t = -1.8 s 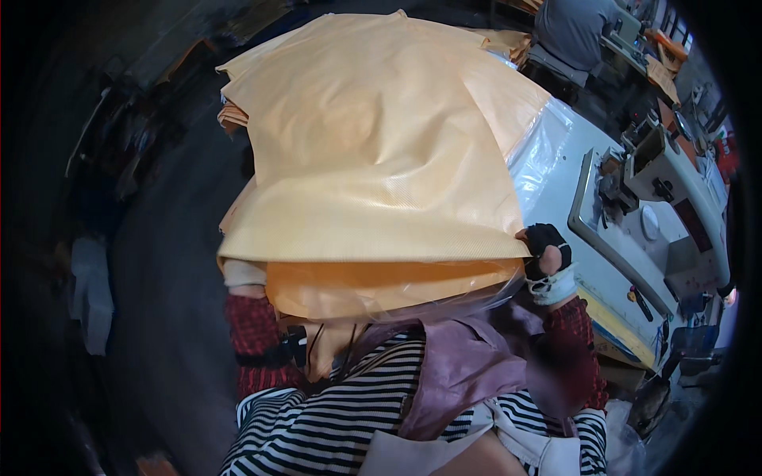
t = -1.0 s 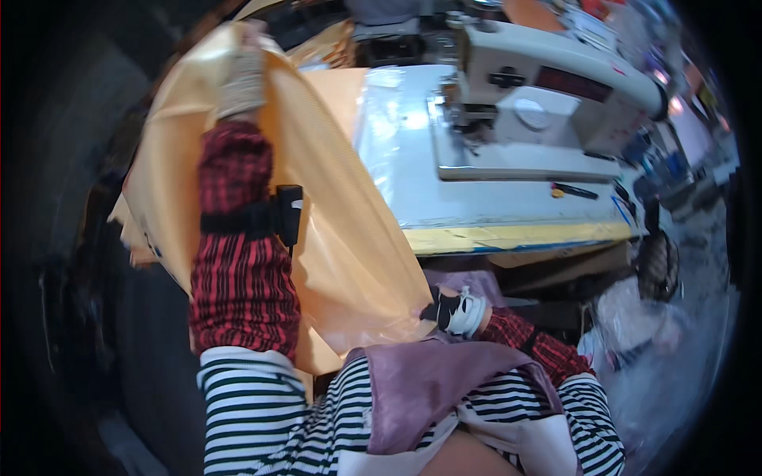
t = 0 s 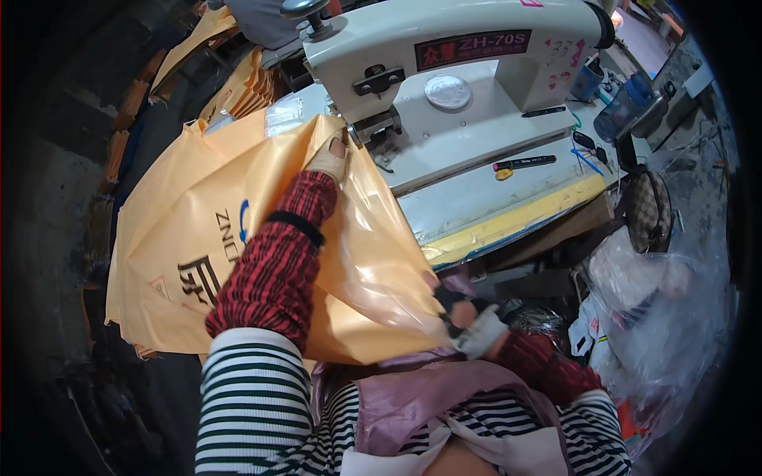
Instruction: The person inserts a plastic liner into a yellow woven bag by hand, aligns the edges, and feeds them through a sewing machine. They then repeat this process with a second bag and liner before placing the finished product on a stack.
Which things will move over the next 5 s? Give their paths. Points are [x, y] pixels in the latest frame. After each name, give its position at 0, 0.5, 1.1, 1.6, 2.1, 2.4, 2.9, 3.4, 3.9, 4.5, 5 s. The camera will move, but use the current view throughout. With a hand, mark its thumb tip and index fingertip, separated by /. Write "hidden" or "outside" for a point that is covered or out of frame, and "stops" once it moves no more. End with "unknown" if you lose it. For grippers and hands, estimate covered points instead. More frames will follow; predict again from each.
yellow woven bag with clear liner: [250, 232] [255, 250] [258, 269] [241, 253] [244, 229] [249, 211] [250, 211] [253, 208] [250, 226] [258, 184] [266, 219]
left hand: [329, 141]/[330, 136] [327, 345]/[328, 347] [389, 383]/[384, 376] [305, 339]/[298, 323] [347, 398]/[352, 370] [359, 315]/[356, 298] [378, 352]/[383, 326] [361, 334]/[352, 321] [411, 360]/[411, 351] [378, 351]/[372, 342] [338, 272]/[340, 264]
right hand: [435, 330]/[431, 322] [371, 217]/[365, 178] [395, 255]/[388, 245] [369, 218]/[390, 214] [375, 229]/[392, 229] [361, 211]/[368, 199] [390, 246]/[380, 216] [384, 245]/[392, 233] [394, 271]/[392, 259] [372, 219]/[369, 188] [404, 301]/[390, 294]

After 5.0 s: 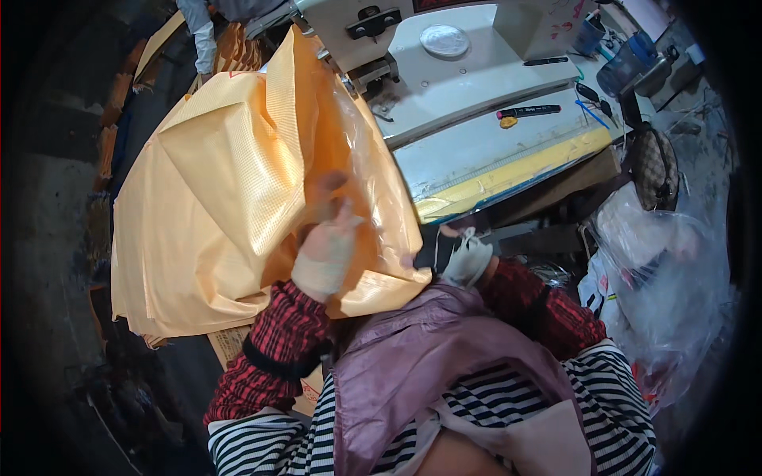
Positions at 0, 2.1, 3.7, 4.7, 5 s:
yellow woven bag with clear liner: [268, 173] [213, 142] [200, 302] [208, 299] [203, 340]
left hand: [347, 225]/[349, 216] [375, 231]/[373, 221] [218, 373]/[216, 371] [303, 377]/[309, 366] [299, 421]/[300, 417]
right hand: [417, 255]/[403, 248] [304, 139]/[320, 124] [360, 203]/[358, 202] [406, 163]/[403, 164] [364, 243]/[355, 235]

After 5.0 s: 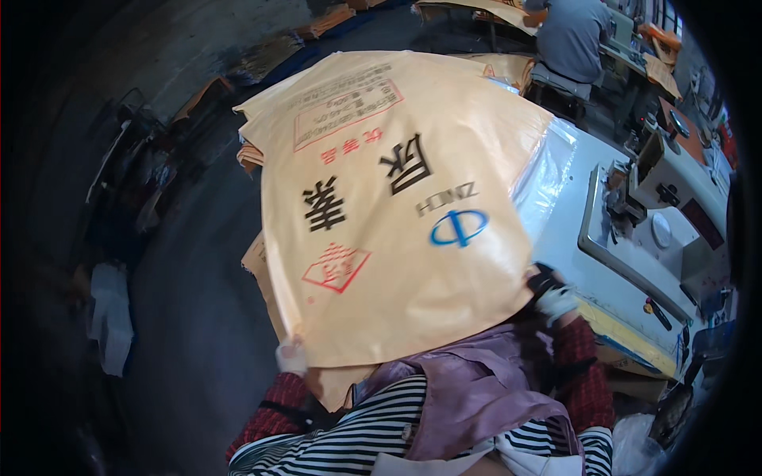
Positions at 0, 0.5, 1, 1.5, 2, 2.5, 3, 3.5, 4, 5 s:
yellow woven bag with clear liner: [375, 208] [310, 259] [308, 279] [308, 279] [311, 289] [328, 256] stops
yellow woven bag with clear liner: [506, 131] [506, 131] [506, 131] [506, 131] [506, 131] [506, 131] [506, 131] [452, 143] [467, 143] [425, 161]
left hand: [298, 336]/[299, 335] [290, 378]/[291, 383] [306, 396]/[306, 399] [301, 397]/[306, 399] [305, 401]/[301, 401] [328, 376]/[320, 366] [478, 243]/[475, 234] [514, 211]/[509, 213] [469, 164]/[464, 181] [316, 165]/[325, 175]
right hand: [525, 286]/[523, 277] [421, 273]/[425, 270] [458, 298]/[460, 293] [451, 291]/[456, 286] [448, 302]/[448, 294] [436, 296]/[437, 291] [475, 317]/[469, 305] [537, 217]/[531, 224] [511, 292]/[508, 292] [501, 229]/[496, 221]

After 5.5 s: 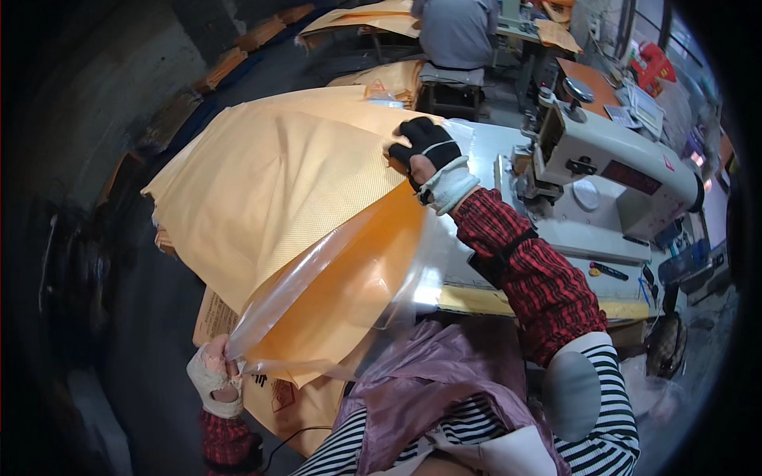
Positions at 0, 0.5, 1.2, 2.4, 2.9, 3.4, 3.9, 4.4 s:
yellow woven bag with clear liner: [292, 220] [305, 235] [286, 272] [324, 271] [343, 200] [366, 248] [367, 199] [361, 219]
left hand: [223, 352]/[223, 342] [251, 327]/[253, 310] [161, 361]/[158, 349] [202, 129]/[206, 128] [436, 99]/[422, 94] [493, 192]/[488, 188] [404, 243]/[401, 241] [464, 298]/[469, 273]
right hand: [401, 161]/[394, 152] [427, 245]/[426, 242] [420, 283]/[414, 275] [467, 343]/[459, 336] [504, 320]/[490, 307] [493, 380]/[486, 378] [491, 274]/[495, 246] [501, 293]/[499, 287]

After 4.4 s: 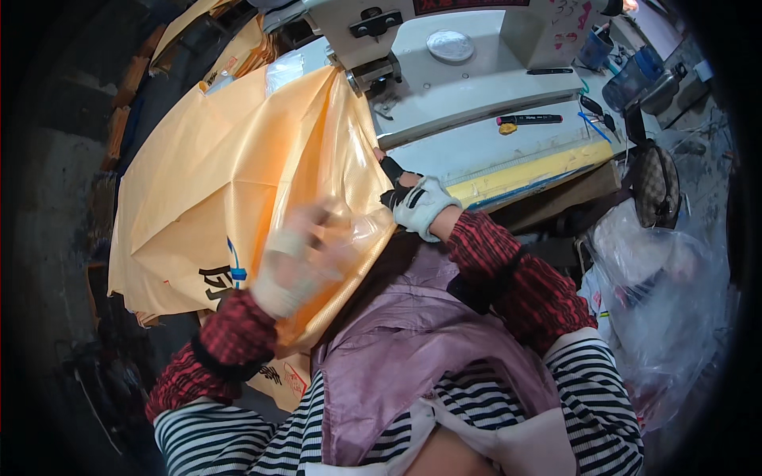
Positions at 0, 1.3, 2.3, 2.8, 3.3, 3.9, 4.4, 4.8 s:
yellow woven bag with clear liner: [256, 202] [243, 197] [237, 153] [237, 145] [252, 170] [243, 168] [227, 143] [263, 179]
left hand: [330, 252]/[323, 220] [338, 334]/[348, 317] [287, 255]/[289, 238] [339, 242]/[331, 219] [421, 350]/[434, 334] [424, 277]/[419, 272] [370, 262]/[364, 247] [348, 249]/[360, 249]
right hand: [399, 208]/[396, 202] [380, 206]/[381, 177] [367, 176]/[381, 150] [382, 187]/[379, 147] [382, 208]/[375, 177] [371, 175]/[367, 150] [380, 187]/[373, 141] [383, 201]/[383, 197]

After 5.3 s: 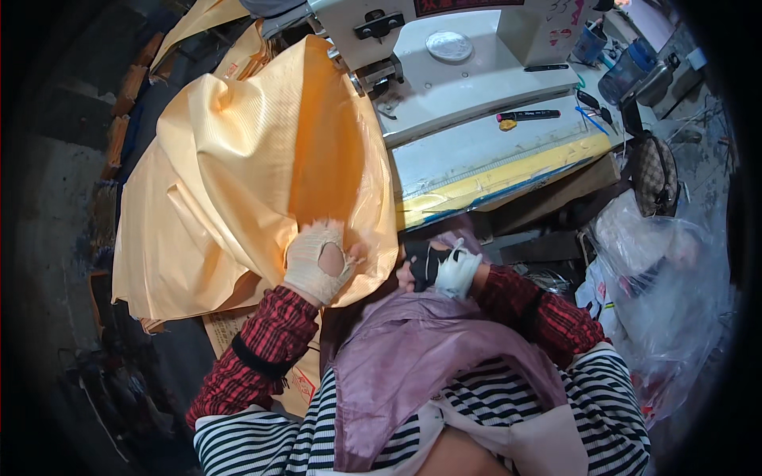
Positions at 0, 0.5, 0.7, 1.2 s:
yellow woven bag with clear liner: [262, 178] [267, 178] [269, 177] [277, 166]
left hand: [355, 258]/[349, 247] [389, 227]/[379, 228] [397, 227]/[393, 226] [419, 303]/[402, 281]
right hand: [400, 272]/[395, 273] [402, 267]/[408, 257] [402, 251]/[412, 242] [401, 233]/[412, 231]

